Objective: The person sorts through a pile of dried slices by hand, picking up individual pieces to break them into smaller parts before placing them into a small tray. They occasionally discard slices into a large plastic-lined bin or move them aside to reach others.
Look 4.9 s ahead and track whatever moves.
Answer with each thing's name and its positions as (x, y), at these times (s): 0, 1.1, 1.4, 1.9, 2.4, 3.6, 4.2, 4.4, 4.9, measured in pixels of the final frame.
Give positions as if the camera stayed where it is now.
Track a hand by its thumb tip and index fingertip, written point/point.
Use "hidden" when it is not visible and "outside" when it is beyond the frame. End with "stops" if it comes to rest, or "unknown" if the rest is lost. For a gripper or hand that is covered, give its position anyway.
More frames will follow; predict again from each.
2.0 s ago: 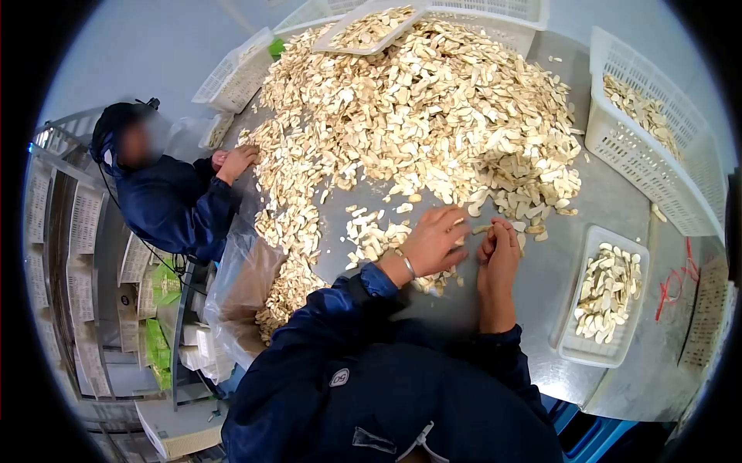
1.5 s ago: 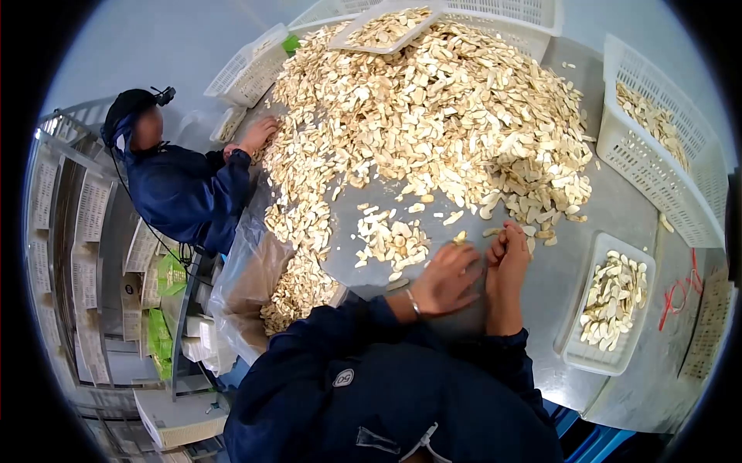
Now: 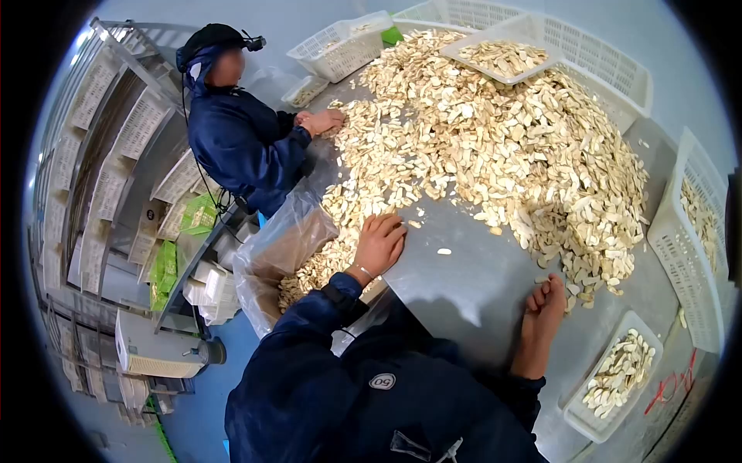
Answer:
handful of dried slices: (540, 289) (537, 288) (520, 293) (502, 299) (517, 296) (522, 296) (536, 292) stops
pale dried slice: (414, 223) (415, 214) (461, 252) (499, 297) hidden hidden hidden hidden hidden
left hand: (402, 237)/(405, 228) (410, 223)/(410, 222) (452, 263)/(455, 263) (485, 298)/(494, 297) (483, 222)/(487, 216) (518, 236)/(524, 231) (518, 260)/(529, 248) (503, 219)/(507, 204) (520, 226)/(526, 225)
right hand: (555, 280)/(552, 276) (546, 278)/(543, 273) (523, 281)/(520, 276) (502, 283)/(496, 276) (520, 279)/(514, 275) (530, 277)/(523, 272) (542, 278)/(536, 275) stops

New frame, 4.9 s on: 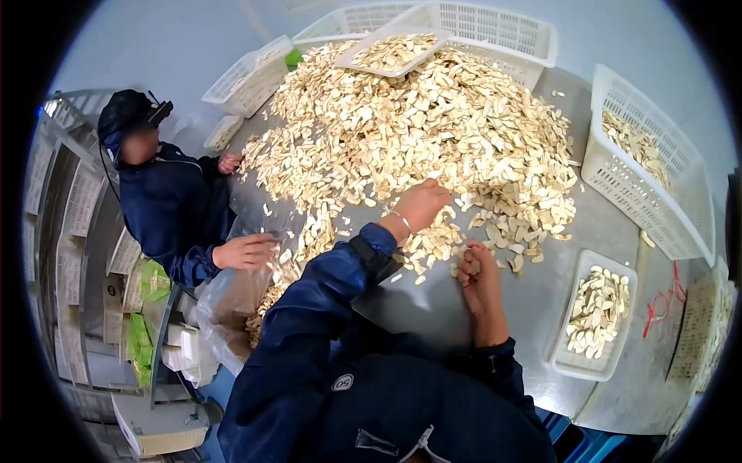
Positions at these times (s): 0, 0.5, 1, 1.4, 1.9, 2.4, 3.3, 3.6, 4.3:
handful of dried slices: (470, 266) (465, 266) (459, 287) (441, 309) (475, 319) (483, 341) (426, 283) (408, 264) (428, 275)
left hand: (441, 205)/(448, 202) (446, 218)/(452, 211) (444, 243)/(450, 236) (417, 267)/(422, 256) (435, 343)/(435, 340) (376, 293)/(376, 292) (386, 303)/(384, 300) (385, 294)/(385, 289) (407, 263)/(418, 264)
right hand: (475, 247)/(470, 243) (467, 249)/(460, 243) (464, 272)/(461, 256) (449, 292)/(438, 286) (483, 297)/(477, 296) (495, 317)/(489, 315) (392, 259)/(395, 250) (399, 262)/(404, 257) (411, 275)/(421, 272)

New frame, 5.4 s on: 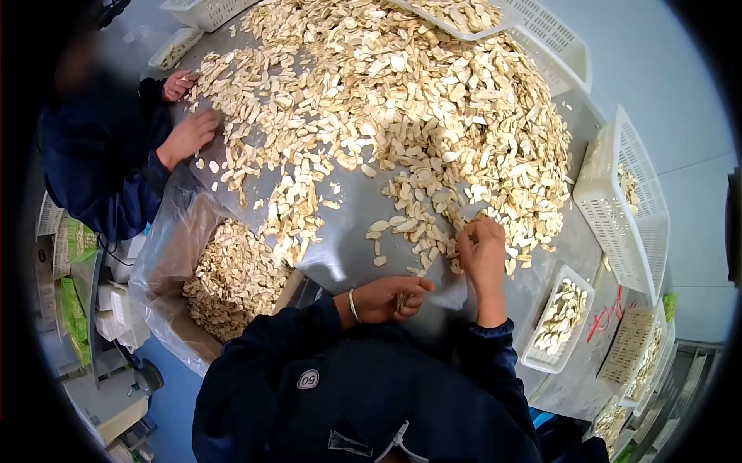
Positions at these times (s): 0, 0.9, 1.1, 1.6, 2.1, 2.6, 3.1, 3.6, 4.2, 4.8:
handful of dried slices: (402, 302) (403, 279) (401, 279) (402, 267) (396, 268) (396, 268) (402, 264) (396, 276) (396, 274) (402, 290)
left hand: (420, 289)/(431, 291) (417, 261)/(433, 259) (416, 263)/(431, 261) (409, 246)/(425, 247) (407, 246)/(420, 255) (407, 247)/(421, 253) (407, 236)/(423, 248) (413, 254)/(413, 267) (412, 254)/(424, 262) (422, 276)/(435, 281)
right hand: (466, 235)/(470, 232) (458, 205)/(451, 205) (451, 208)/(450, 199) (445, 215)/(441, 207) (432, 196)/(432, 190) (429, 205)/(434, 200) (421, 193)/(422, 185) (403, 202)/(397, 191) (409, 211)/(411, 204) (425, 217)/(422, 208)

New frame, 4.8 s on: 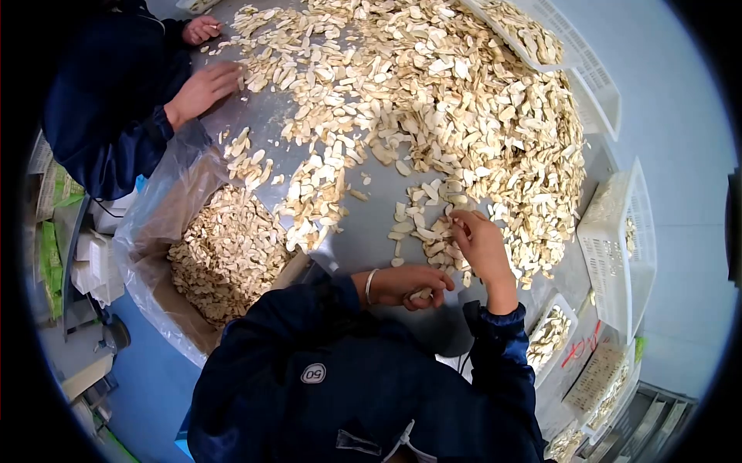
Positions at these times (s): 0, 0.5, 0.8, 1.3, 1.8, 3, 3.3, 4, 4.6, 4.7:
handful of dried slices: (420, 296) (418, 305) (419, 304) (420, 304) (420, 306) (421, 307) (420, 307) (411, 317) hidden hidden
batch of dried slices: (429, 226) (429, 226) (429, 226) (429, 226) (429, 226) (429, 226) (429, 226) (429, 226) (363, 185) (309, 198)
pale dried slice: hidden hidden hidden hidden (478, 266) (500, 280) (479, 278) hidden hidden hidden
left hand: (444, 286)/(452, 292) (443, 299)/(449, 305) (444, 299)/(450, 304) (444, 298)/(451, 302) (444, 302)/(450, 308) (444, 301)/(451, 304) (444, 302)/(451, 306) (438, 317)/(443, 322) (432, 332)/(437, 336) (431, 333)/(435, 337)
right hand: (455, 229)/(454, 219) (491, 243)/(486, 235) (487, 259)/(483, 251) (493, 261)/(489, 254) (483, 268)/(483, 257) (507, 291)/(503, 289) (490, 290)/(485, 283) (465, 276)/(489, 236) (364, 232)/(370, 185) (324, 235)/(321, 187)

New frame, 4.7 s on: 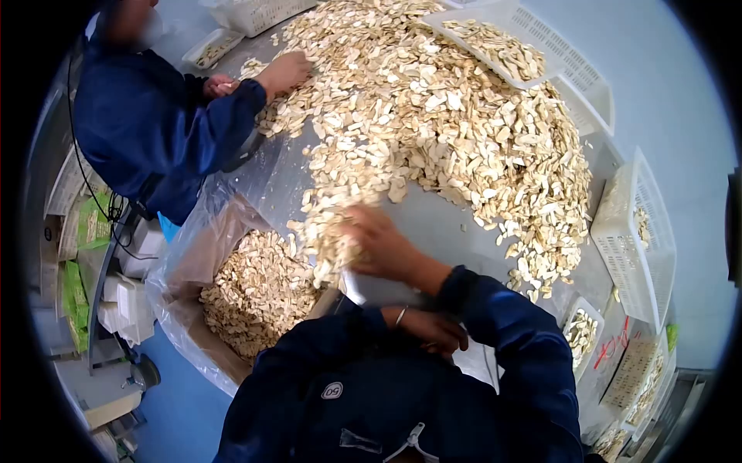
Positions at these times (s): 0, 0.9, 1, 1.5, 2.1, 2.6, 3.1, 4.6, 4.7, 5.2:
handful of dried slices: hidden (442, 327) (442, 327) (444, 323) (447, 320) (446, 320) (446, 318) (444, 305) (443, 299) (440, 333)
pale dried slice: hidden hidden hidden hidden hidden hidden (496, 249) (462, 255) (457, 280) hidden
left hand: (456, 348)/(462, 352) (463, 318)/(471, 322) (465, 319)/(471, 322) (464, 315)/(473, 319) (464, 309)/(472, 313) (465, 309)/(473, 310) (465, 306)/(473, 309) (460, 288)/(470, 296) (457, 277)/(467, 286) (460, 336)/(467, 337)
right hand: (350, 269)/(343, 226) (471, 183)/(487, 160) (471, 195)/(483, 173) (488, 250)/(490, 242) (501, 252)/(500, 240) (508, 245)/(511, 234) (497, 255)/(492, 250) (473, 260)/(472, 261) (470, 277)/(466, 277) (449, 288)/(457, 285)

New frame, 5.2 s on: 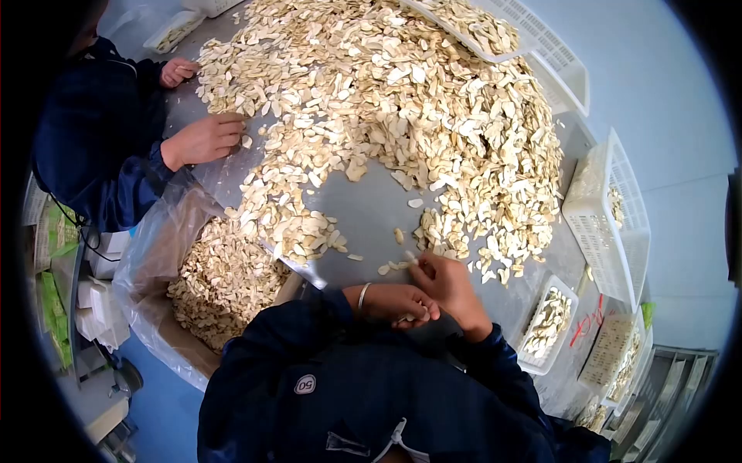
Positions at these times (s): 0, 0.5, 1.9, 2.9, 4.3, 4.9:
handful of dried slices: (408, 317) (408, 311) (414, 294) (414, 304) (414, 301) (412, 298)
pale dried slice: (414, 259) (447, 246) hidden hidden hidden hidden
left hand: (429, 320)/(437, 320) (428, 308)/(440, 305) (430, 267)/(439, 283) (431, 296)/(439, 299) (432, 287)/(434, 301) (430, 274)/(433, 298)
right hand: (415, 270)/(423, 267) (447, 251)/(451, 247) (459, 278)/(457, 279) (461, 261)/(463, 256) (440, 252)/(443, 245) (436, 252)/(440, 241)

